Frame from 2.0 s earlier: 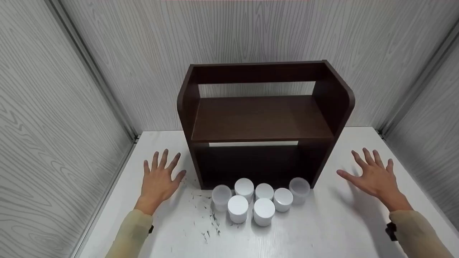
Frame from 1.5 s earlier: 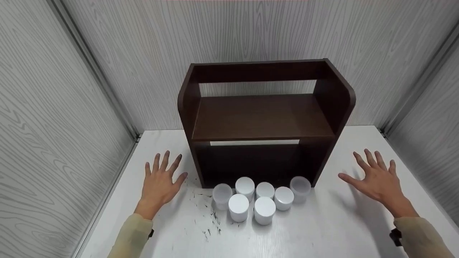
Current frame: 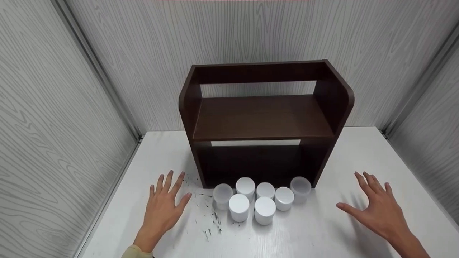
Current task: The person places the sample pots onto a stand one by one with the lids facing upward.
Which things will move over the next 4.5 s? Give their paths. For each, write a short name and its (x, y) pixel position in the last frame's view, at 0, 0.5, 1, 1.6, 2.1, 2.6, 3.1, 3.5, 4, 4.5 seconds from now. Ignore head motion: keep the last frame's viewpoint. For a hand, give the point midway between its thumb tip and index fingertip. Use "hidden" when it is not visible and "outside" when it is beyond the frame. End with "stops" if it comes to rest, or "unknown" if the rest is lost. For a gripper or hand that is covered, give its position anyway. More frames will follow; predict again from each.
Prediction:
left hand: (184, 180) (189, 175) (191, 163) (195, 151) (197, 149) (199, 150) stops
right hand: (344, 184) (332, 190) (316, 186) (305, 184) (301, 182) (298, 182) (301, 184) stops

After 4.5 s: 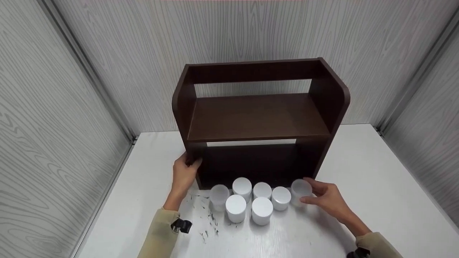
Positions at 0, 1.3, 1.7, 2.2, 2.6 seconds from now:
translucent plastic sample pot: (301, 191) (306, 188) (302, 178) (290, 151) (273, 124)
right hand: (299, 185) (305, 180) (301, 169) (290, 142) (271, 115)

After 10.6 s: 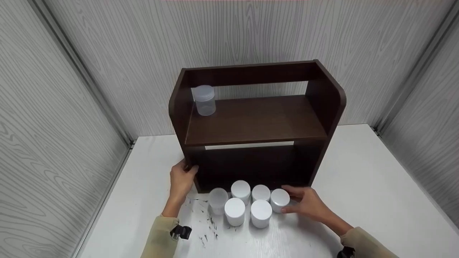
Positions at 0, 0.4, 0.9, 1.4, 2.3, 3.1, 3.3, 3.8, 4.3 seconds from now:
white plastic sample pot: (280, 201) (280, 200) (283, 201) (284, 201) (284, 202) (286, 197) (287, 195) (285, 186) (279, 169)
right hand: (278, 194) (277, 194) (281, 194) (282, 195) (281, 195) (285, 190) (285, 188) (282, 180) (276, 162)

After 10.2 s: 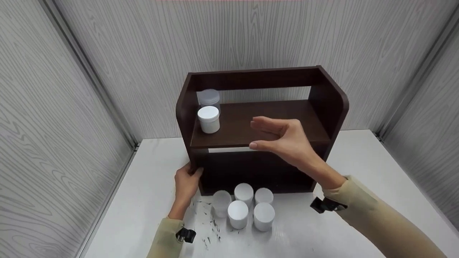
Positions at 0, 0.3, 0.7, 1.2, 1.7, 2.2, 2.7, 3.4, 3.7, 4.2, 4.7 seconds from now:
right hand: (248, 130) (264, 150) (276, 180) (277, 204) (271, 209) (266, 210) (264, 210) stops

